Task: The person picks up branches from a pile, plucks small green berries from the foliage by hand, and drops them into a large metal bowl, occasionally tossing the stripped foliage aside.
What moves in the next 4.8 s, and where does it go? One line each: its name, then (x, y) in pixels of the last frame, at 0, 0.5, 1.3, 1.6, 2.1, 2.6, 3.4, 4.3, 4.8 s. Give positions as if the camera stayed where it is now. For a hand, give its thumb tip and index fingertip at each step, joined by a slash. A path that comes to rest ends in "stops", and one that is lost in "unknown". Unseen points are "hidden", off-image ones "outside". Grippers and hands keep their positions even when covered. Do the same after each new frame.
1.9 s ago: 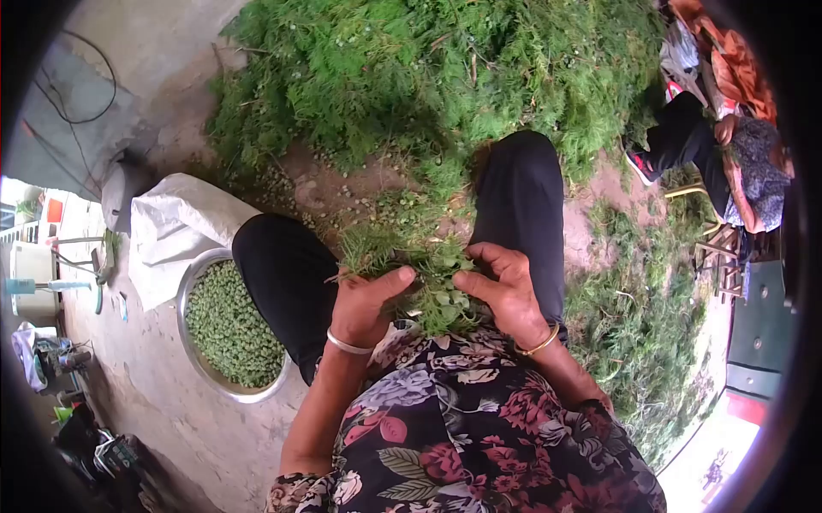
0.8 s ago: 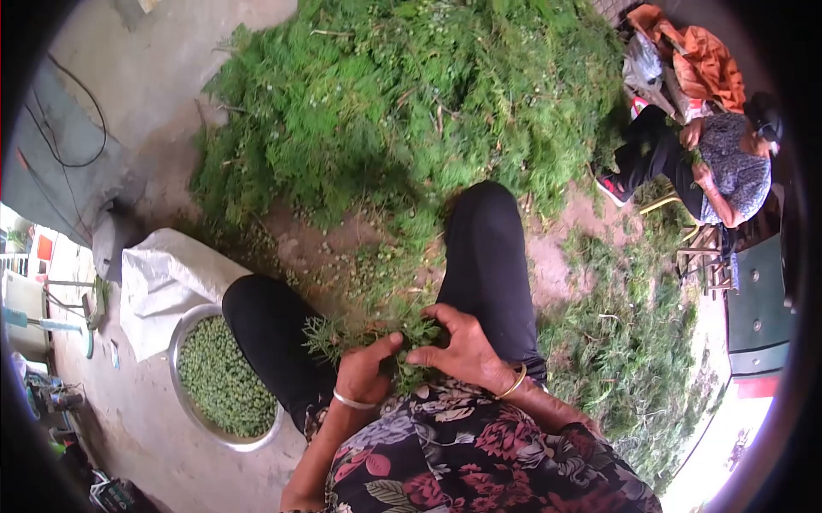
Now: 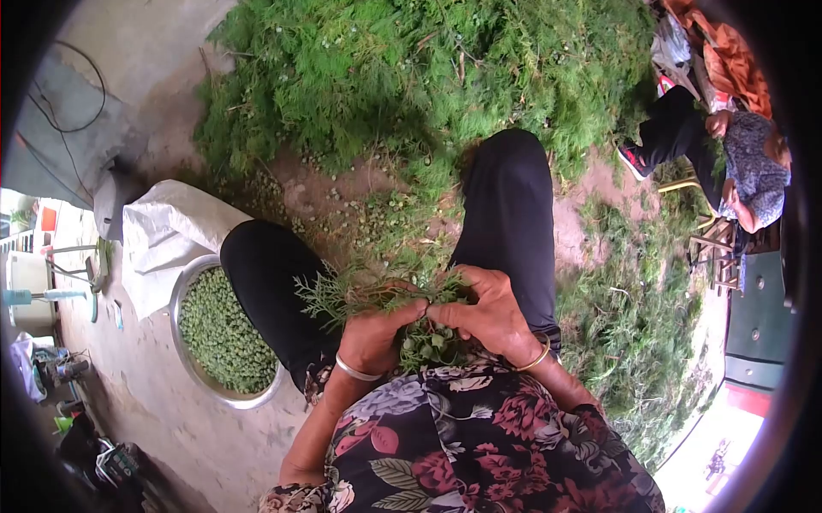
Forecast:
leafy cypress branch: (392, 303) (378, 304) (383, 316) (376, 311) (358, 300) (370, 292) (378, 290) (390, 321) (385, 317)
left hand: (413, 322)/(428, 304) (370, 298)/(367, 272) (377, 298)/(382, 270) (387, 290)/(392, 302) (391, 320)/(382, 288) (352, 290)/(361, 277) (371, 280)/(371, 261) (390, 300)/(400, 282) (366, 290)/(381, 283)
right hand: (433, 315)/(435, 293) (475, 296)/(469, 277) (434, 314)/(432, 295) (433, 309)/(429, 297) (433, 303)/(434, 288) (450, 285)/(444, 292) (465, 278)/(462, 289) (419, 317)/(417, 300) (448, 300)/(438, 297)

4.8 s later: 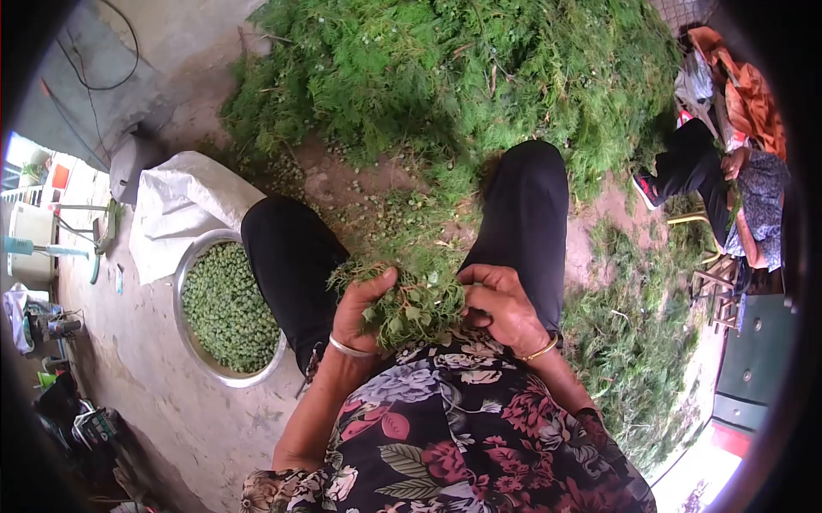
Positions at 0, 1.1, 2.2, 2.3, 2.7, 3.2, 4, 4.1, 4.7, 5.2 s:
leafy cypress branch: (405, 300) (390, 289) (401, 291) (400, 290) (403, 281) (401, 283) (370, 266) (361, 264) (356, 270) (374, 278)
handful of green berries: hidden hidden (453, 290) (458, 292) (460, 291) (452, 293) (407, 242) (294, 257) hidden hidden
left hand: (390, 271)/(404, 267) (379, 268)/(386, 261) (391, 268)/(406, 265) (389, 266)/(405, 264) (390, 267)/(406, 264) (394, 268)/(400, 264) (380, 255)/(377, 250) (378, 257)/(377, 245) (364, 262)/(368, 253) (373, 262)/(372, 254)
right hand: (466, 291)/(457, 287) (452, 306)/(447, 298) (440, 301)/(437, 290) (444, 302)/(438, 292) (434, 301)/(432, 297) (430, 300)/(430, 298) (412, 215)/(395, 214) (291, 228)/(280, 221) (145, 201)/(152, 230) (434, 283)/(427, 284)

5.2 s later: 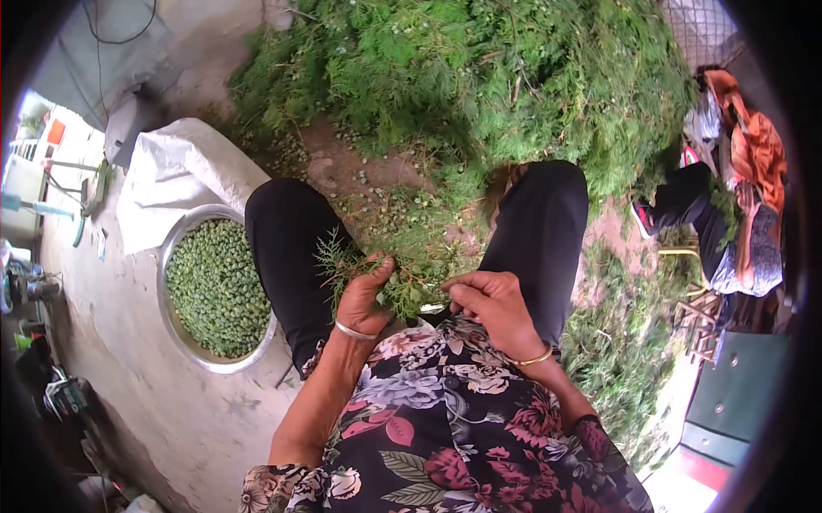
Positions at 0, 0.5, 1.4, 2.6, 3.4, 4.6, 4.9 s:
leafy cypress branch: (389, 277) (397, 288) (395, 298) (430, 291) (413, 289) (381, 281) (409, 289)
handful of green berries: hidden hidden hidden hidden hidden (490, 309) (475, 289)
left hand: (391, 261)/(389, 252) (394, 268)/(392, 257) (378, 269)/(385, 265) (425, 273)/(431, 269) (416, 265)/(414, 261) (378, 255)/(382, 254) (412, 268)/(409, 262)
right hand: (455, 289)/(447, 290) (436, 301)/(437, 296) (494, 273)/(487, 272) (470, 291)/(461, 297) (449, 299)/(448, 292) (484, 293)/(467, 291) (446, 286)/(449, 278)

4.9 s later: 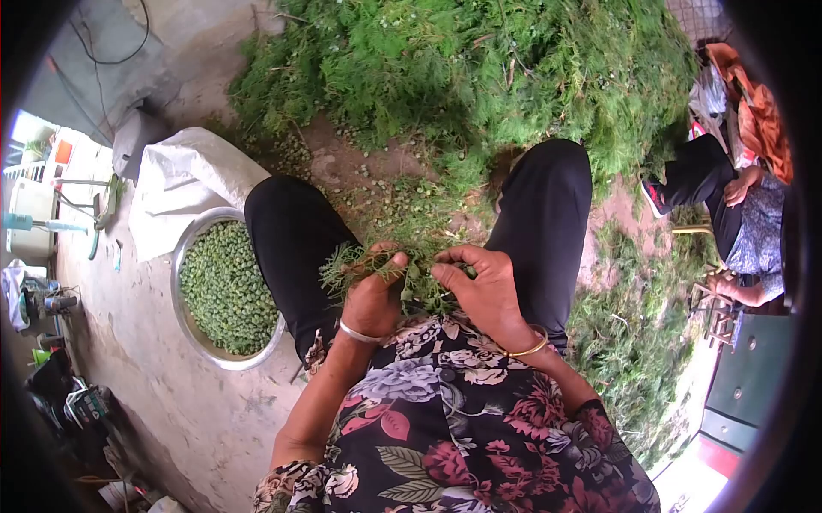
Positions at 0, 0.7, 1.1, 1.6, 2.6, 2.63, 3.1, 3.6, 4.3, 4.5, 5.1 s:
leafy cypress branch: (398, 274) (404, 274) (401, 266) (394, 264) (389, 269) (391, 270) (373, 254) (352, 236) hidden hidden hidden
handful of green berries: (465, 272) (464, 276) (470, 279) (455, 289) (502, 245) (499, 240) (146, 265) hidden hidden hidden hidden
left hand: (400, 254)/(398, 248) (408, 261)/(389, 276) (409, 261)/(405, 254) (412, 272)/(411, 260) (391, 256)/(396, 241) (392, 259)/(396, 246) (361, 264)/(379, 249) (371, 251)/(379, 233) (374, 174)/(369, 163) (386, 144)/(382, 142) (418, 218)/(415, 201)
right hand: (434, 270)/(438, 262) (447, 283)/(441, 273) (452, 283)/(447, 280) (431, 292)/(440, 284) (510, 218)/(500, 228) (508, 212)/(496, 220) (125, 238)/(130, 232) (369, 283)/(385, 230) (659, 337)/(664, 343) (649, 253)/(652, 251) (469, 94)/(485, 84)

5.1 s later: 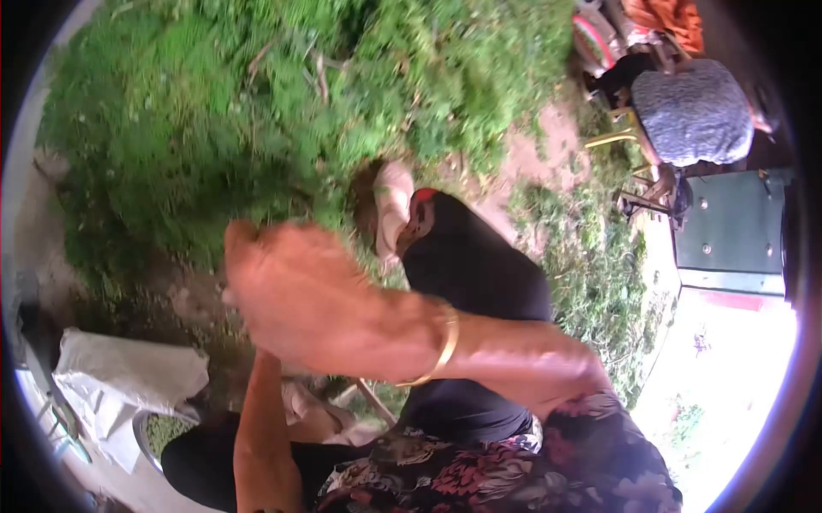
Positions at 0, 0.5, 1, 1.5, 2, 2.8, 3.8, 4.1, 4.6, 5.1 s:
small cypress sprig: hidden hidden (302, 298) (170, 299) (172, 295) (163, 319) (164, 336) (150, 342) (157, 323) (153, 318)
left hand: (303, 303)/(290, 282) (363, 322)/(353, 294) (304, 307)/(301, 297) (170, 288)/(179, 266) (157, 310)/(170, 273) (170, 327)/(163, 296) (175, 347)/(173, 312) (154, 360)/(157, 310) (183, 321)/(180, 306) (129, 317)/(160, 272)
right hand: (244, 291)/(257, 245) (279, 242)/(280, 203) (276, 220)/(285, 191) (206, 299)/(190, 258) (219, 301)/(200, 282) (180, 320)/(175, 292) (181, 339)/(178, 309) (174, 328)/(169, 299) (166, 323)/(172, 303) (156, 251)/(159, 261)

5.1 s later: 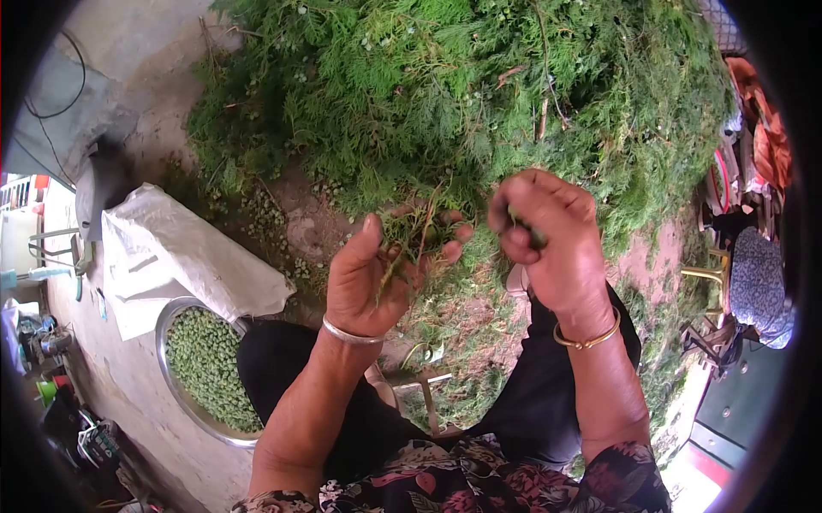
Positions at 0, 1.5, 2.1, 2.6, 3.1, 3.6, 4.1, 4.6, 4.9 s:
green berries with a leafy tip: (527, 228) (600, 234) (643, 187) (629, 203) (610, 204) (592, 202) (583, 211) (576, 249) hidden
tiny berry cluster: hidden hidden hidden hidden (478, 317) (460, 287) (434, 246) (501, 228) (518, 244)
left hand: (396, 222)/(435, 202) (493, 372)/(487, 357) (456, 312)/(458, 309) (471, 294)/(472, 290) (482, 322)/(483, 319) (436, 297)/(432, 294) (428, 246)/(431, 236) (485, 224)/(494, 206) (510, 245)/(515, 227)
right hand: (508, 193)/(505, 202) (604, 187)/(604, 211) (670, 211)/(651, 210) (647, 200)/(609, 195) (630, 202)/(626, 215) (614, 199)/(614, 221) (596, 192)/(574, 193) (562, 206)/(548, 207) (533, 254)/(531, 254)

